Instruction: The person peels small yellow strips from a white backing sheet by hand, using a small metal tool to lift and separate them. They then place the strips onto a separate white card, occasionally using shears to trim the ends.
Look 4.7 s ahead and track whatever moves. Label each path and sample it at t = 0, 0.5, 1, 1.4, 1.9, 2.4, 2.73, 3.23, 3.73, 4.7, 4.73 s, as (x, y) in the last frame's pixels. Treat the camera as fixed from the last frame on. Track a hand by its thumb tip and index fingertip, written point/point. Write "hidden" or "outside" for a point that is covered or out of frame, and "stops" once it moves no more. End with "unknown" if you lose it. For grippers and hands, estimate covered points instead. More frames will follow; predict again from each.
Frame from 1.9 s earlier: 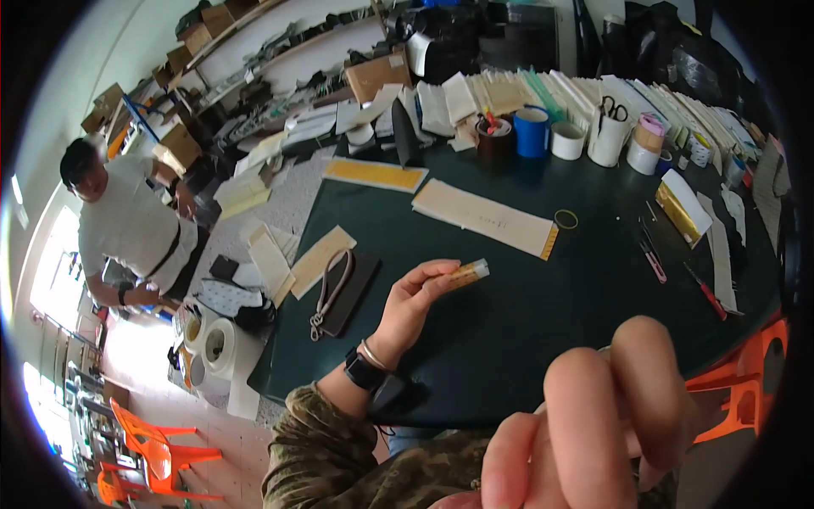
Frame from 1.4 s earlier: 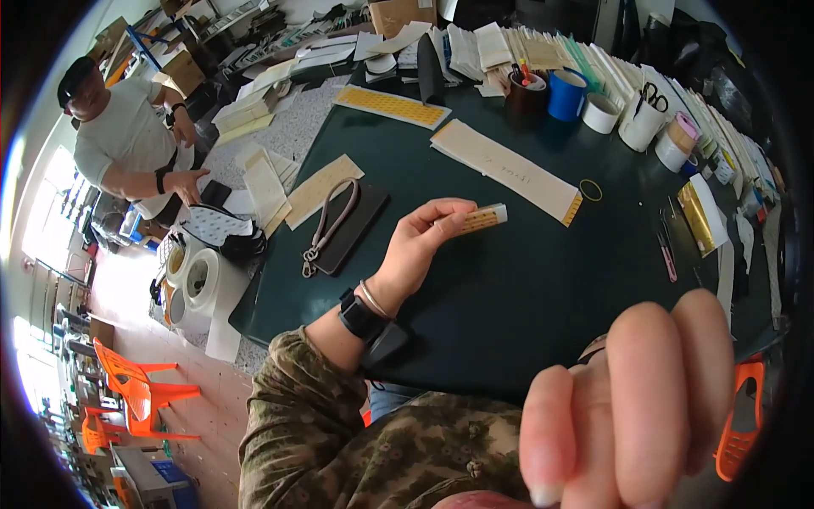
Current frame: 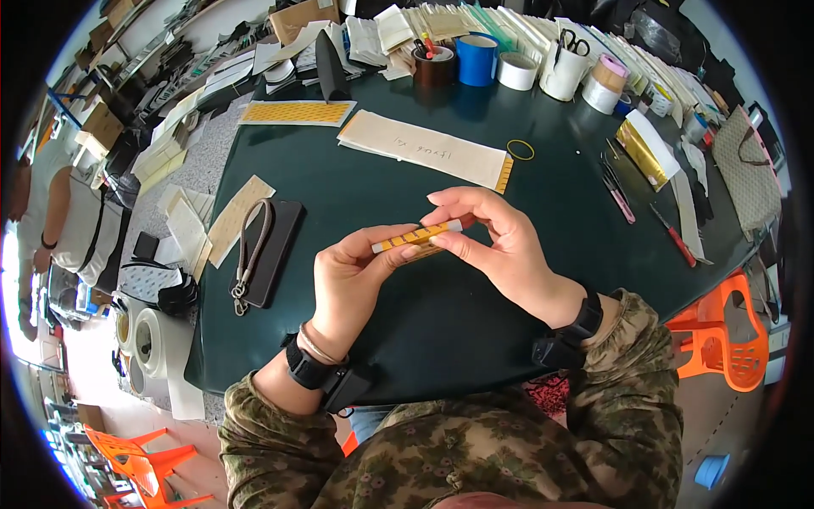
small white backing sheet with yellow strips: (417, 239) (423, 250) (424, 250) (425, 245) (424, 256) (429, 271) (436, 260) stops
left hand: (407, 250)/(409, 230) (409, 256)/(410, 245) (405, 240)/(410, 233) (400, 234)/(410, 224) (416, 248)/(416, 248) (419, 260)/(416, 256) (418, 258)/(417, 252) (422, 258)/(425, 244) stops
right hand: (443, 240)/(436, 200) (444, 244)/(442, 204) (447, 228)/(448, 192) (452, 225)/(454, 191) (445, 246)/(441, 237) (437, 260)/(434, 247) (444, 244)/(454, 235) (450, 246)/(458, 228) (452, 251)/(457, 244) stops

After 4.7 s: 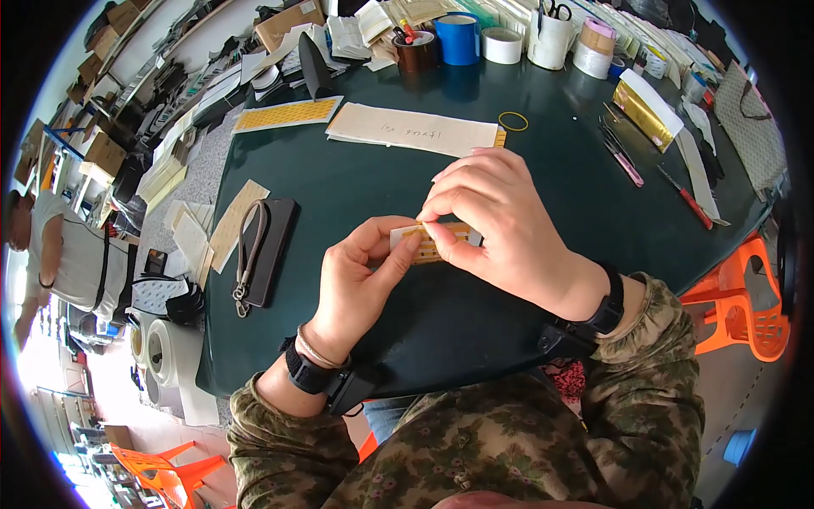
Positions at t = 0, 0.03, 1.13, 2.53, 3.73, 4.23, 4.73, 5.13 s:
small white backing sheet with yellow strips: (431, 243) (431, 243) (428, 252) (426, 254) (407, 232) (428, 222) (424, 199) (422, 218)
small yellow strip: hidden hidden (425, 219) hidden (482, 212) stops
left hand: (413, 241)/(416, 228) (414, 240)/(415, 228) (418, 248)/(419, 231) (417, 247)/(418, 235) (397, 226)/(398, 209) (398, 222)/(411, 207) (404, 234)/(404, 230) (399, 223)/(403, 204)
right hand: (444, 225)/(443, 218) (444, 226)/(443, 219) (439, 223)/(434, 216) (447, 222)/(448, 216) (450, 215)/(443, 180) (461, 193)/(459, 167) (434, 246)/(398, 222) (458, 210)/(435, 185)

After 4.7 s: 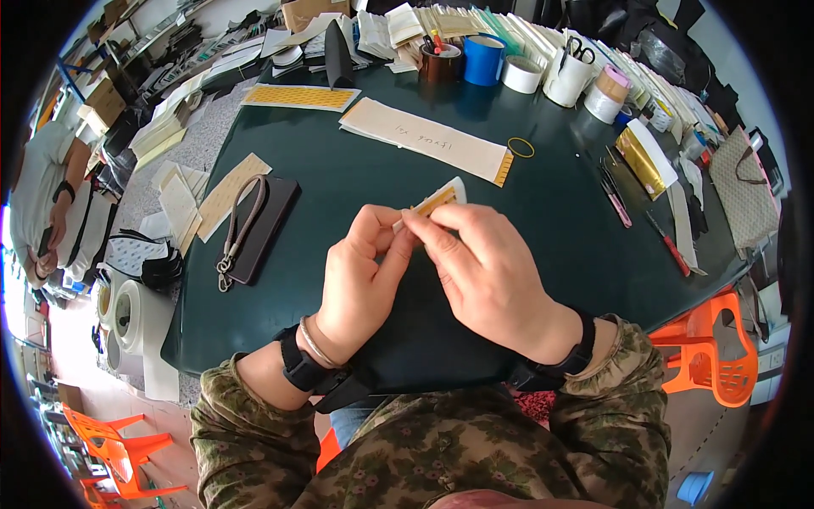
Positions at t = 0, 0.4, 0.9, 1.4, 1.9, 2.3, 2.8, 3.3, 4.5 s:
small white backing sheet with yellow strips: (438, 204) (434, 221) (418, 231) (415, 244) (413, 238) (417, 241) (424, 235) (436, 218) (433, 243)
left hand: (411, 234)/(411, 230) (409, 222)/(414, 205) (413, 232)/(425, 219) (409, 236)/(420, 223) (413, 232)/(425, 214) (417, 230)/(427, 216) (409, 226)/(421, 213) (429, 247)/(432, 211) (416, 240)/(419, 231)
right hand: (439, 251)/(413, 220) (472, 219)/(455, 191) (453, 241)/(433, 213) (467, 227)/(447, 202) (469, 229)/(456, 200) (459, 230)/(467, 188) (466, 223)/(476, 185) (470, 220)/(485, 160) (454, 233)/(463, 187)

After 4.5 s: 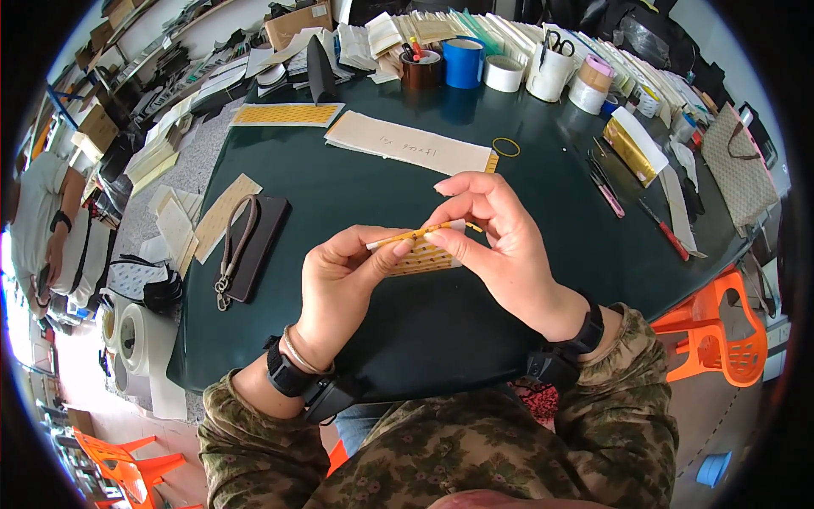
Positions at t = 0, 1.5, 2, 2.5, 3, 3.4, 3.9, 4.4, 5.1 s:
small white backing sheet with yellow strips: (418, 249) (436, 275) (429, 271) (438, 285) (437, 278) (432, 276) (434, 279) (429, 278) (431, 261)
left hand: (401, 249)/(405, 239) (420, 264)/(426, 250) (410, 257)/(415, 248) (421, 266)/(427, 256) (417, 259)/(424, 248) (416, 261)/(421, 251) (416, 263)/(423, 252) (412, 265)/(415, 256) (408, 254)/(411, 242)
right hand: (438, 238)/(442, 192) (442, 233)/(443, 188) (439, 243)/(436, 200) (439, 237)/(436, 187) (464, 212)/(468, 165) (445, 246)/(430, 215) (443, 248)/(441, 226) (444, 249)/(435, 227) (453, 236)/(463, 197)

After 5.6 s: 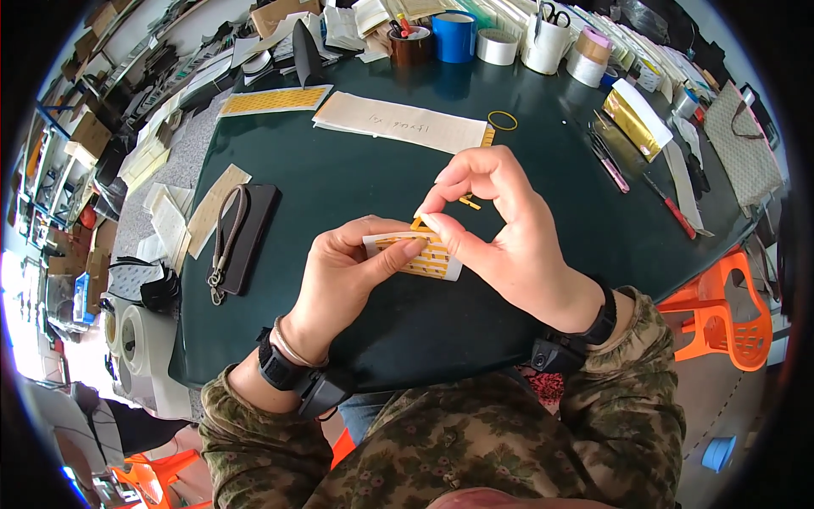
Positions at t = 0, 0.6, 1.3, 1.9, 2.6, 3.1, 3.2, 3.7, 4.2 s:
small white backing sheet with yellow strips: (417, 253) (408, 241) (400, 222) (413, 223) (403, 232) (405, 214) (406, 218) (410, 233) (413, 233)
small yellow strip: (417, 223) (441, 193) (425, 252) stops
left hand: (412, 247)/(418, 240) (400, 232)/(405, 220) (388, 220)/(395, 211) (392, 218)/(406, 193) (399, 226)/(409, 212) (400, 230)/(399, 198) (397, 232)/(397, 201) (396, 238)/(399, 222) (396, 232)/(396, 219)
right hand: (440, 222)/(450, 180) (463, 191)/(482, 148) (434, 236)/(401, 210) (459, 217)/(435, 194) (475, 193)/(446, 182) (440, 216)/(445, 139) (439, 220)/(440, 142) (432, 222)/(423, 165) (434, 220)/(434, 167)

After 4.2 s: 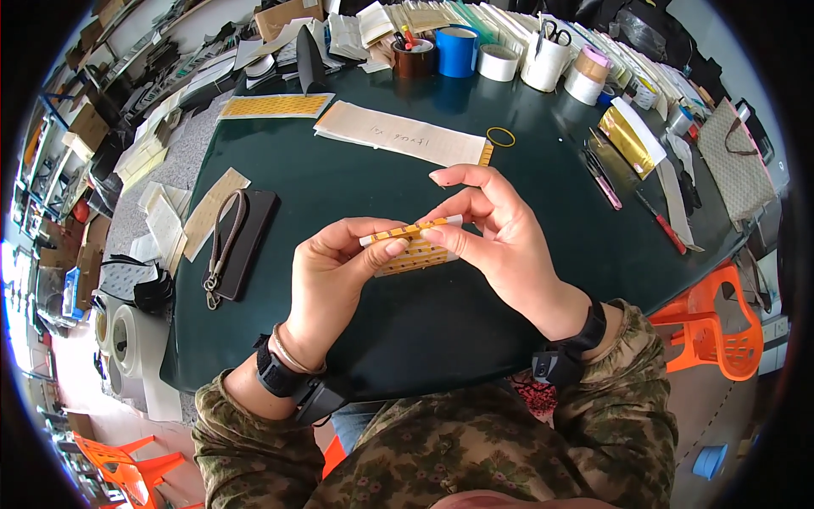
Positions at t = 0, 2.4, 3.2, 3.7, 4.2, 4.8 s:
small white backing sheet with yellow strips: (413, 246) (410, 240) (408, 239) (400, 249) (410, 253) (402, 267)
left hand: (397, 245)/(397, 231) (388, 227)/(399, 225) (399, 230)/(409, 217) (401, 235)/(412, 219) (408, 240)/(420, 228) (419, 263)/(418, 248)
right hand: (435, 233)/(437, 182) (437, 236)/(415, 205) (457, 223)/(440, 200) (442, 244)/(416, 222) (484, 196)/(461, 173) (443, 247)/(435, 191)

